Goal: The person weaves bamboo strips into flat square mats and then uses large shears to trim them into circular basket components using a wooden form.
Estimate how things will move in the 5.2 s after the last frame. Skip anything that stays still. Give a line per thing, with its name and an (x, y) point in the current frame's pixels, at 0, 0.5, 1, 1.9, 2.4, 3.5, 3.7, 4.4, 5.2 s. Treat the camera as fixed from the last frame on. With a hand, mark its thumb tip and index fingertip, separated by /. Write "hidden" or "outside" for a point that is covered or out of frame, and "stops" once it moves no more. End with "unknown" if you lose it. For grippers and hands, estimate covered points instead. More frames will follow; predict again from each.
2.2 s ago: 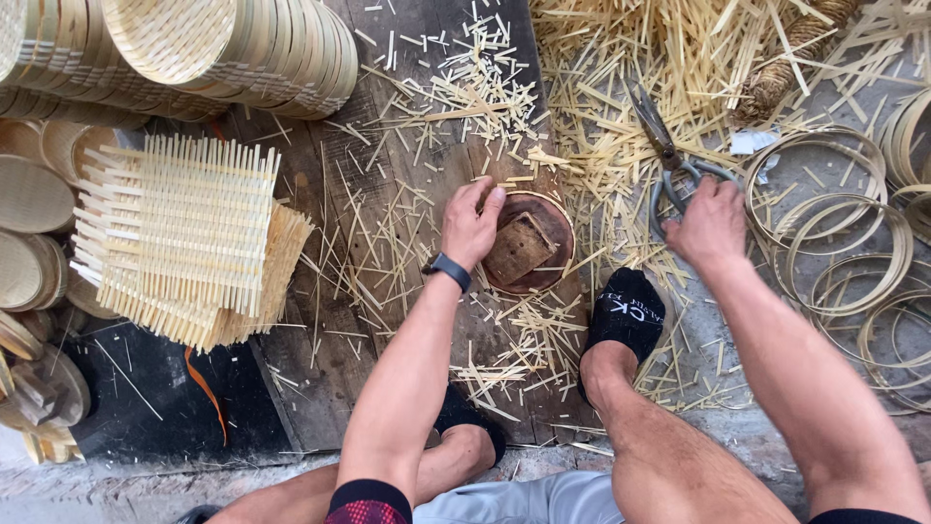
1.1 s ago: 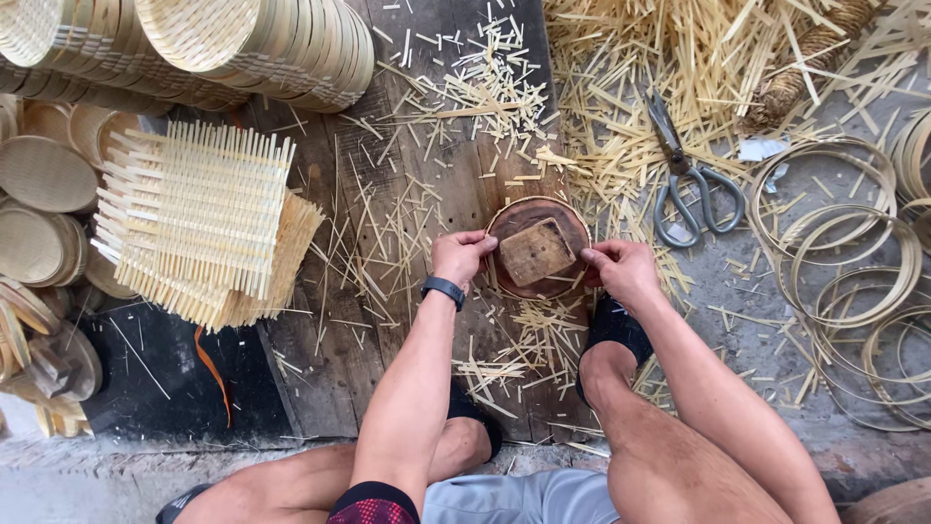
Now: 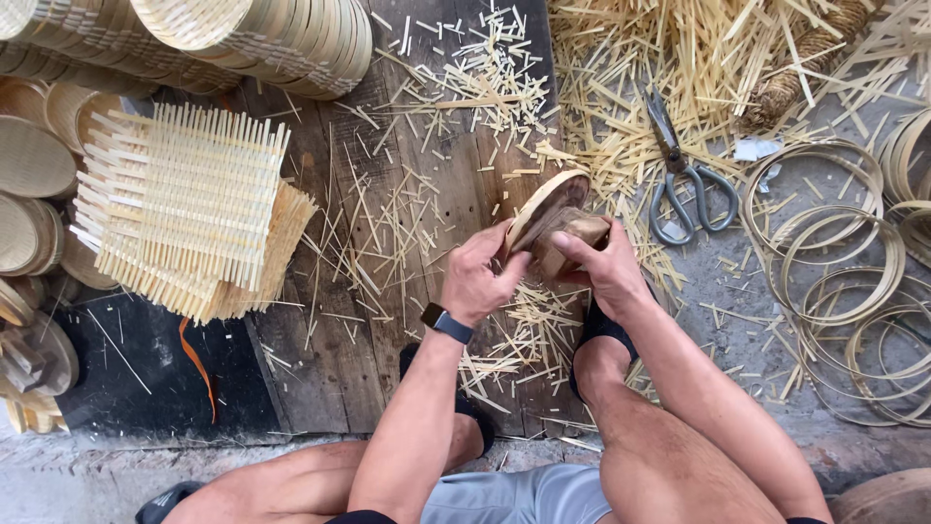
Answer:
round wooden form with block handle: (560, 226) (572, 236) (660, 226) (662, 224) (662, 222) (537, 213) (537, 217) hidden hidden
round woven bamboo basket: (541, 208) (506, 213) (490, 229) outside outside (184, 13) stops
woven bamboo mat: (182, 199) (182, 199) (182, 199) (182, 199) (182, 199) (182, 199) (182, 199) (516, 231) (533, 221)
left hand: (519, 254)/(512, 221) (459, 187)/(479, 197) (552, 251)/(522, 216) (229, 43)/(241, 42) (227, 55)/(230, 35) (485, 216)/(487, 204) (426, 217)/(396, 181) (511, 297)/(530, 258) (472, 227)/(444, 204)
right hand: (563, 240)/(578, 216) (604, 232)/(593, 209) (633, 235)/(699, 199) (636, 234)/(705, 194) (634, 232)/(704, 191) (588, 203)/(570, 207) (569, 230)/(568, 235) (619, 208)/(587, 215) (637, 214)/(660, 200)

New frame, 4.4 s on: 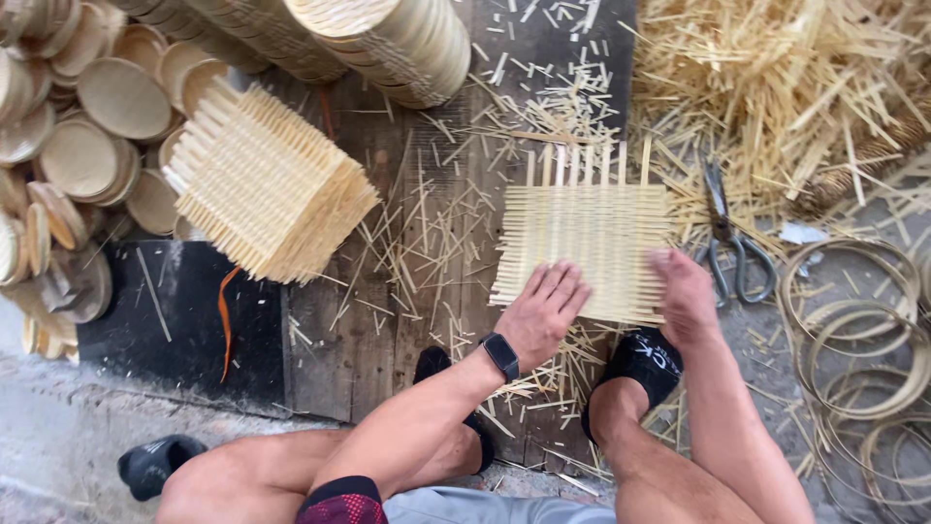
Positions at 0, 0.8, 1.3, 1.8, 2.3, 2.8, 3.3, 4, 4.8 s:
thin bamboo hoop: (864, 360) (864, 360) (894, 361) (663, 341) (618, 355) (611, 298) (604, 280) (590, 240) (589, 235)
left hand: (554, 310)/(584, 278) (527, 240)/(504, 214) (483, 235)/(453, 215) (638, 242)/(656, 246) (589, 218)/(595, 291) (546, 206)/(570, 222) (557, 205)/(541, 233) (535, 227)/(530, 223) (538, 221)/(532, 214)
right hand: (678, 252)/(644, 253) (689, 265)/(713, 258) (866, 379)/(875, 376) (686, 336)/(711, 312) (601, 275)/(623, 280) (679, 236)/(645, 259) (673, 232)/(688, 286) (651, 244)/(658, 234) (645, 243)/(657, 237)

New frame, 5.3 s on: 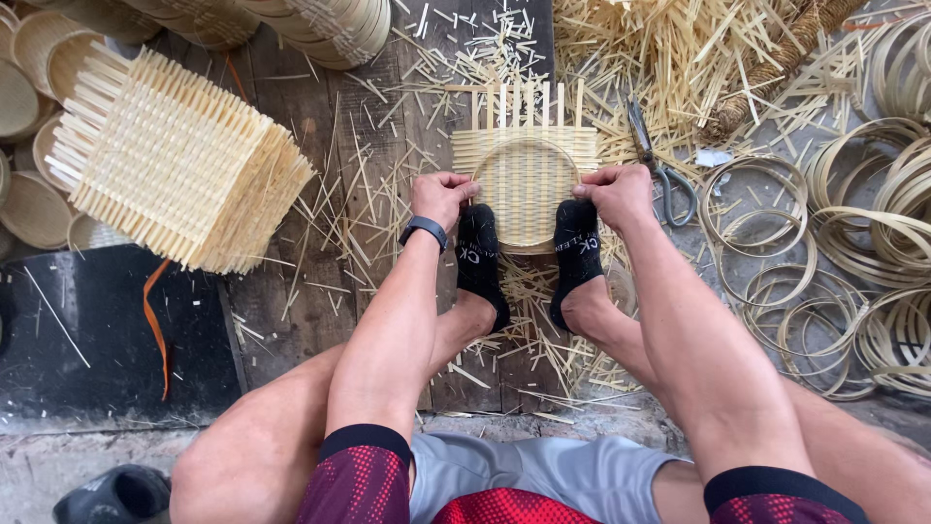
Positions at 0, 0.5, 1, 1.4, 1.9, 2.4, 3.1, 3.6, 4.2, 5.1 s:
large metal shears: (650, 162) (650, 162) (650, 162) (650, 162) (650, 162) (650, 162) (663, 181) (622, 211) (629, 196) (634, 195)
round wooden form with block handle: hidden hidden hidden hidden hidden (535, 211) (530, 177) (540, 187) (547, 195) (557, 211)
woven bamboo mat: (525, 186) (539, 182) (540, 183) (528, 183) (528, 204) (545, 215) (539, 168) (548, 178) (552, 187) (564, 199)
left hand: (475, 185)/(469, 179) (544, 146)/(544, 134) (541, 141)/(540, 137) (536, 137)/(535, 138) (535, 158)/(533, 152) (534, 280)/(543, 274) (555, 190)/(530, 134) (573, 181)/(504, 177) (572, 205)/(521, 166) (560, 248)/(573, 184)
right hand: (577, 191)/(585, 181) (529, 242)/(527, 259) (529, 240)/(528, 247) (542, 146)/(545, 138) (627, 117)/(618, 141) (700, 226)/(703, 224) (650, 229)/(655, 214) (613, 239)/(648, 227) (639, 217)/(666, 208) (649, 213)/(685, 205)

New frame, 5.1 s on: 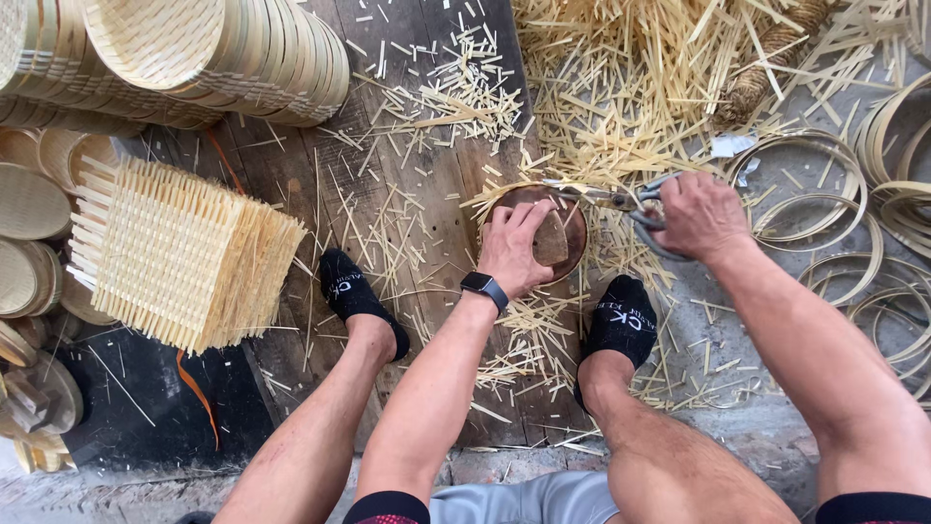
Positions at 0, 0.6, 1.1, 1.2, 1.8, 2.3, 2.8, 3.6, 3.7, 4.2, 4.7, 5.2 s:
large metal shears: (623, 201) (606, 195) (602, 198) (612, 194) (611, 192) (607, 196) (659, 172) (648, 165) stops
round wooden form with block handle: (538, 233) (542, 231) (531, 236) (523, 226) (523, 227) (514, 230) (521, 233) (540, 243) (538, 247) (542, 245) (525, 230) (549, 236)
woven bamboo mat: (535, 233) (539, 231) (528, 236) (521, 226) (521, 227) (514, 230) (521, 233) (540, 243) (538, 248) (542, 245) (525, 230) (530, 214)
left hand: (546, 270)/(550, 204) (567, 261)/(542, 198) (536, 277)/(554, 213) (556, 259)/(506, 194) (540, 252)/(511, 189) (545, 254)/(534, 209) (539, 240)/(516, 190) (524, 189)/(515, 193) (496, 195)/(490, 202) (492, 239)/(486, 239) (502, 259)/(504, 253) (512, 221)/(510, 201)
right hand: (644, 214)/(684, 200) (641, 203)/(663, 192) (647, 203)/(663, 193) (652, 202)/(673, 195) (629, 212)/(672, 184) (622, 221)/(660, 189) (663, 208)/(711, 188) (575, 214)/(583, 213) (577, 233)/(586, 227) (585, 248)/(587, 251) (566, 251)/(563, 263) (534, 264)/(561, 239)

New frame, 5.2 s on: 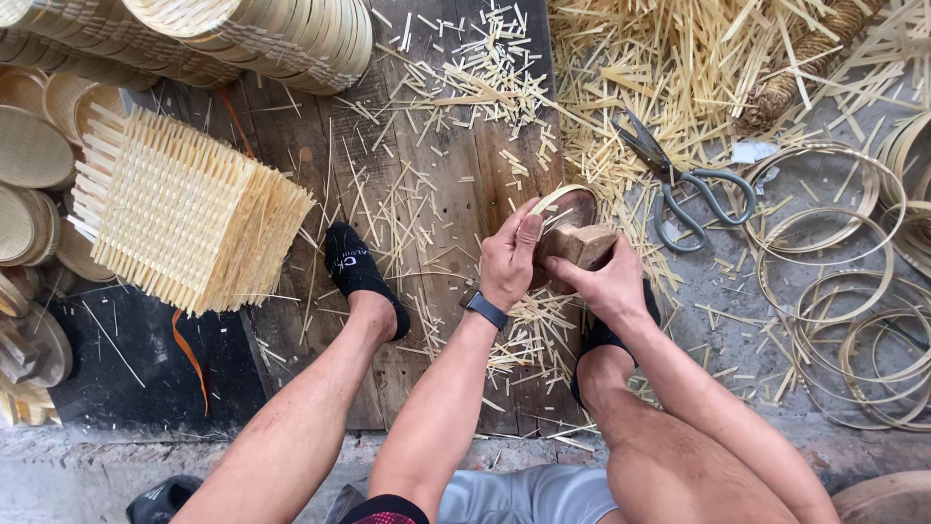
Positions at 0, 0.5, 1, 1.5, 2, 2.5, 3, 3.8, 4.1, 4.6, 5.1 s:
round wooden form with block handle: (570, 239) (663, 215) (678, 233) (681, 237) (686, 232) (677, 230) (658, 186) stops
round woven bamboo basket: (182, 7) (182, 7) (182, 7) outside outside (196, 25) (196, 25) (196, 25) (211, 34) outside outside
woven bamboo mat: (553, 215) (503, 238) (535, 251) outside outside (196, 25) (196, 25) (196, 25) (211, 34) outside outside
tall stack of woven baskets: (274, 36) (274, 36) (274, 36) (274, 36) (274, 36) (274, 36) (274, 36) (274, 36) (243, 51) outside outside
left hand: (535, 220)/(534, 201) (450, 240)/(464, 230) (485, 291)/(507, 280) (228, 45)/(248, 29) (258, 66)/(271, 44) (428, 187)/(343, 169) (436, 140)/(355, 173) (418, 122)/(350, 155) (410, 124)/(343, 156) (406, 126)/(323, 155) (403, 132)/(323, 155)
right hand: (551, 266)/(580, 244) (641, 237)/(708, 203) (654, 255)/(713, 219) (656, 256)/(719, 220) (659, 254)/(724, 214) (662, 248)/(715, 201) outside (423, 59)/(429, 79) (364, 77)/(346, 97) outside outside/(254, 0)

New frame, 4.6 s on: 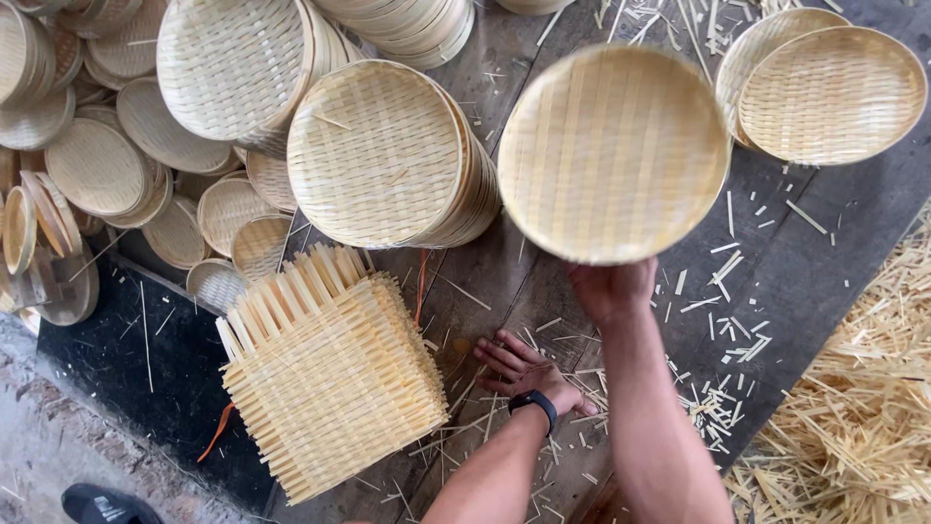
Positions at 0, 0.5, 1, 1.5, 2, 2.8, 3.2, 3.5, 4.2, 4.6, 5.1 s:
round woven bamboo basket: (614, 154) (520, 21) (488, 19) hidden hidden hidden hidden hidden hidden hidden hidden
woven bamboo mat: (614, 154) (520, 21) (488, 19) hidden hidden hidden hidden hidden hidden hidden hidden
tall stack of woven baskets: (614, 160) (517, 61) outside stops
left hand: (598, 401)/(493, 333) (591, 405)/(492, 331) (587, 402)/(488, 322) (588, 407)/(506, 304) outside/(317, 496) outside outside outside outside outside outside
right hand: (635, 209)/(595, 193) (601, 118)/(549, 132) (591, 138)/(572, 161) outside outside outside outside outside outside outside outside

